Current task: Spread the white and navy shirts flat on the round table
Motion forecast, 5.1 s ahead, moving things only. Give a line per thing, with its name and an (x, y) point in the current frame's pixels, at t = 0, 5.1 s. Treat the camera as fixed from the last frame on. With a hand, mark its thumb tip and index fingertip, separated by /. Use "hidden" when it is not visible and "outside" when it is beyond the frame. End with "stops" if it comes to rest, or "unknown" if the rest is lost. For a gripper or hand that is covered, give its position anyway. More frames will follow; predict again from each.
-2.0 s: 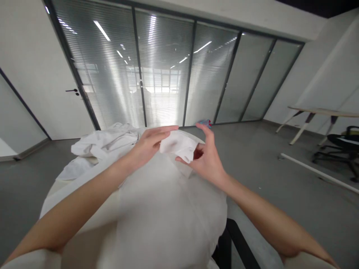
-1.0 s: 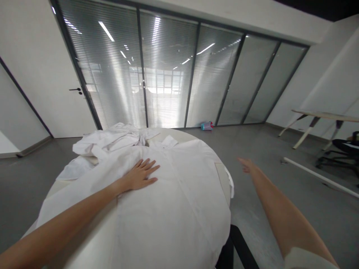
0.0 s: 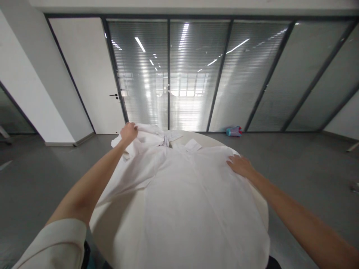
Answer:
white shirt: (140, 138) (214, 179)
left hand: (137, 126)/(136, 128) (174, 161)/(172, 158)
right hand: (227, 160)/(227, 157) (256, 188)/(253, 193)

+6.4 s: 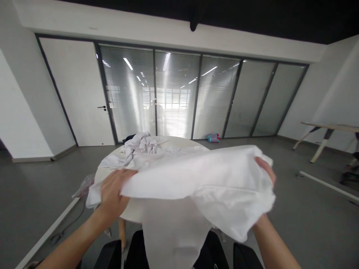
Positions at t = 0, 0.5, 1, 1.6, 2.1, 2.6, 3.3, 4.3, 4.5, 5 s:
white shirt: (208, 179) (175, 175) (173, 194) (175, 189) (172, 190) (171, 190) (172, 192) (174, 191) (173, 191) (184, 189)
left hand: (129, 187)/(140, 176) (119, 144)/(124, 135) (151, 163)/(148, 158) (162, 150)/(161, 145) (168, 147)/(167, 143) (167, 149)/(168, 149) (167, 148)/(169, 148) (178, 154)/(178, 149) stops

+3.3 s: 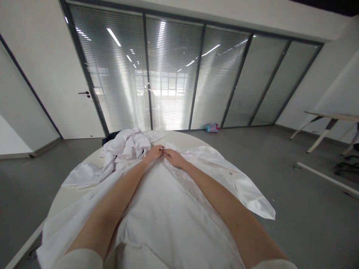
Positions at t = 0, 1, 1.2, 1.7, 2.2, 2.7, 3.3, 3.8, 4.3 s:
white shirt: (168, 213) (171, 211) (170, 210) (185, 212) (192, 214) (196, 210) (191, 211) (190, 207) (180, 204)
left hand: (162, 150)/(164, 149) (176, 158)/(176, 151) (177, 159)/(175, 151) (176, 159)/(176, 153) (196, 152)/(196, 152) (196, 145)/(194, 147) (220, 183)/(217, 163) (215, 173)/(215, 164) outside
right hand: (165, 154)/(164, 152) (179, 151)/(181, 150) (180, 149)/(184, 148) (229, 168)/(231, 165) (256, 204)/(248, 203) (296, 162)/(299, 168) (262, 147)/(263, 148) (221, 151)/(219, 149) (218, 161)/(217, 161)

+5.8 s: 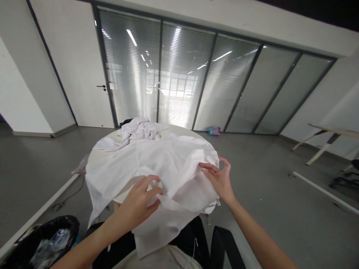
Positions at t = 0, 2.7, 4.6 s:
white shirt: (137, 132) (137, 132) (163, 149)
left hand: (155, 199)/(162, 197) (114, 159)/(106, 162) (153, 137)/(155, 132)
right hand: (204, 171)/(214, 159) (151, 144)/(148, 143) (176, 141)/(174, 140)

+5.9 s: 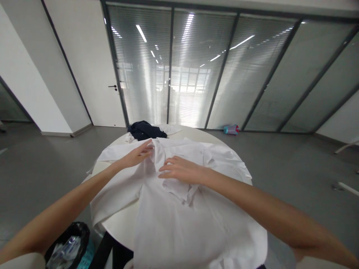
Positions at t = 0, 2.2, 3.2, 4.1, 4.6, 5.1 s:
white shirt: (177, 164) (178, 158) (174, 107) (190, 157) hidden (194, 251)
left hand: (153, 154)/(154, 143) (149, 158)/(142, 164) (97, 21)/(108, 39) (125, 123)/(136, 123) unknown
right hand: (169, 173)/(161, 178) (216, 129)/(217, 135) unknown

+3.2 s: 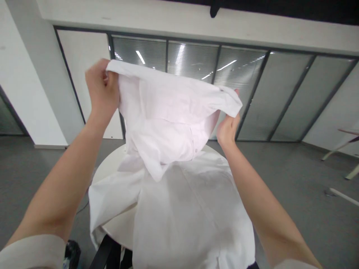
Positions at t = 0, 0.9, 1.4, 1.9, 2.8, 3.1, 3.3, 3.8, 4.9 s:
white shirt: (168, 120) (181, 157) (186, 190) (185, 228) (181, 206) (181, 201) (180, 201) (181, 201) (187, 201)
left hand: (118, 68)/(123, 76) (131, 132)/(138, 133) (48, 141)/outside (141, 140)/(134, 124) (171, 166)/(173, 170) (167, 151)/(166, 151) (166, 154)/(164, 149) (165, 151)/(166, 146) (188, 151)/(187, 148)

